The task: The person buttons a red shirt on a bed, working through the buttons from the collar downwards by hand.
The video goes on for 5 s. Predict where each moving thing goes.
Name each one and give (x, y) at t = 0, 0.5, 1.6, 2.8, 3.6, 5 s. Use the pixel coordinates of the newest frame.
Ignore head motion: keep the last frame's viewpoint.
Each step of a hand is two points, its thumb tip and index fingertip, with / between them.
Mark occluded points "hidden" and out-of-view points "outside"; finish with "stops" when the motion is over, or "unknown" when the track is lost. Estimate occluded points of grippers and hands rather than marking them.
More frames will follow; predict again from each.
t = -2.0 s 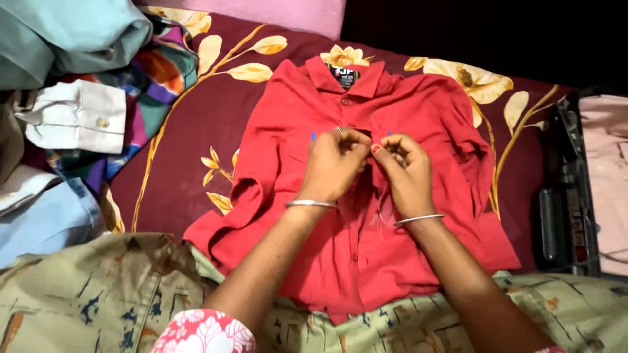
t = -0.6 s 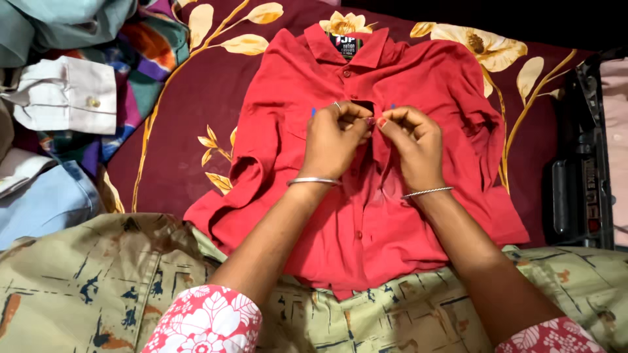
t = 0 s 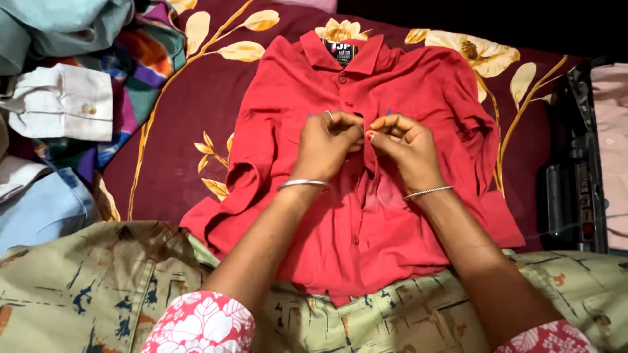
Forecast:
left hand: (360, 127)/(363, 124) (360, 123)/(361, 117) (338, 180)/(337, 177) (349, 164)/(347, 163) (352, 157)/(352, 156) (340, 149)/(327, 119)
right hand: (373, 136)/(374, 128) (376, 131)/(373, 127) (357, 185)/(373, 176) (367, 175)/(363, 164) (366, 164)/(367, 159) (381, 156)/(400, 125)

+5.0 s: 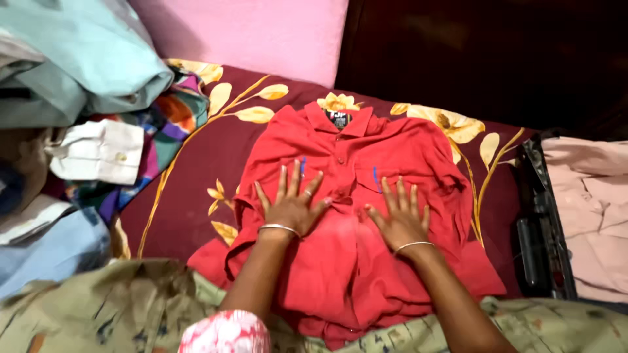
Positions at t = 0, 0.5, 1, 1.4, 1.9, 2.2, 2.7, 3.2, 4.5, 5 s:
red button-up shirt: (347, 218) (341, 191) (349, 200) (344, 207) (343, 205) (343, 211) (340, 209) (342, 206) (343, 203) (340, 199)
left hand: (332, 200)/(319, 172) (291, 131)/(292, 103) (361, 212)/(358, 202) (351, 212)/(351, 209) (346, 212)/(346, 208) (346, 208)/(344, 202) (344, 211)/(341, 204) (351, 210)/(340, 199) (342, 172)/(349, 149) (330, 193)/(334, 189)
right hand: (369, 205)/(385, 177) (370, 151)/(378, 121) (367, 188)/(372, 171) (362, 220)/(371, 210) (360, 208)/(355, 209) (364, 204)/(357, 205) (365, 201)/(356, 206) (351, 215)/(355, 209) (363, 197)/(370, 164) (354, 184)/(364, 177)

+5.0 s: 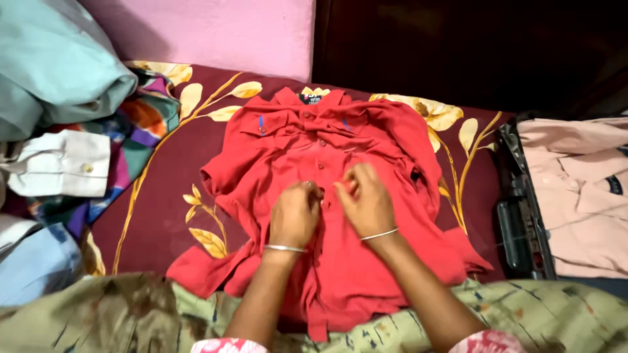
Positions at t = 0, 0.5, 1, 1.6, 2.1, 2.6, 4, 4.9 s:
red button-up shirt: (324, 206) (320, 213) (319, 210) (321, 218) stops
left hand: (313, 200)/(317, 195) (316, 215)/(313, 206) (317, 216)/(315, 211) (325, 218)/(322, 218) (335, 207)/(337, 205) (340, 203)/(339, 200) (338, 202)/(340, 202) (323, 218)/(317, 221)
right hand: (336, 189)/(347, 182) (330, 219)/(333, 215) (332, 216)/(331, 215) (344, 218)/(342, 215) (357, 207)/(354, 203) (355, 205)/(357, 200) (353, 209)/(351, 203) (351, 220)/(356, 229)

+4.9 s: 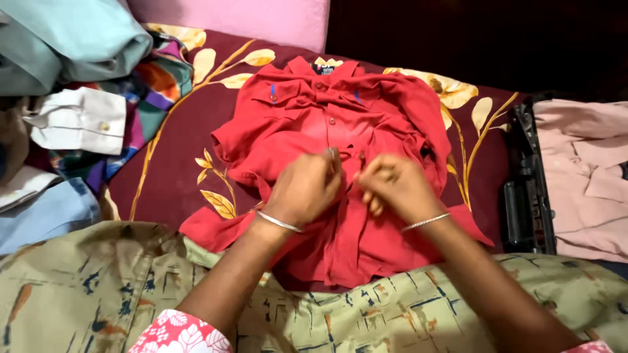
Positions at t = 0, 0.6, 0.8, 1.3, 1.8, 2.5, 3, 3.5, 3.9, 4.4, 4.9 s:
left hand: (336, 171)/(330, 174) (325, 217)/(323, 200) (342, 199)/(342, 196) (349, 204)/(345, 203) (345, 196)/(343, 194) (347, 199)/(345, 191) (343, 197)/(346, 185) (345, 193)/(342, 179) (344, 192)/(344, 178) (342, 190)/(337, 174) (343, 188)/(332, 177)
right hand: (363, 174)/(367, 182) (361, 211)/(362, 205) (368, 207)/(368, 199) (358, 204)/(359, 203) (355, 198)/(357, 195) (358, 197)/(356, 197) (356, 198)/(355, 194) (354, 198)/(352, 191) (356, 197)/(352, 189) (355, 200)/(352, 191) (359, 188)/(354, 186)

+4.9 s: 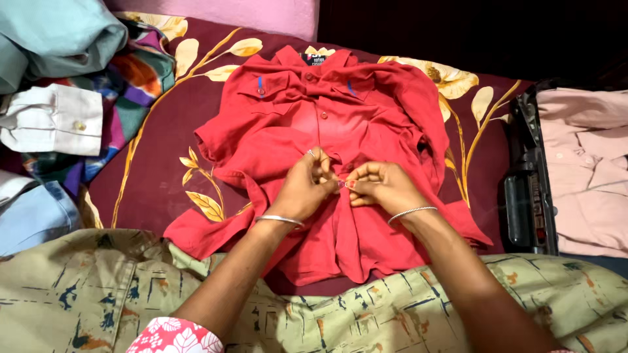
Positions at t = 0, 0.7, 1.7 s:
left hand: (338, 184)/(326, 173) (327, 211)/(333, 132) (287, 168)/(297, 137)
right hand: (353, 184)/(349, 182) (355, 215)/(370, 134) (374, 183)/(364, 122)

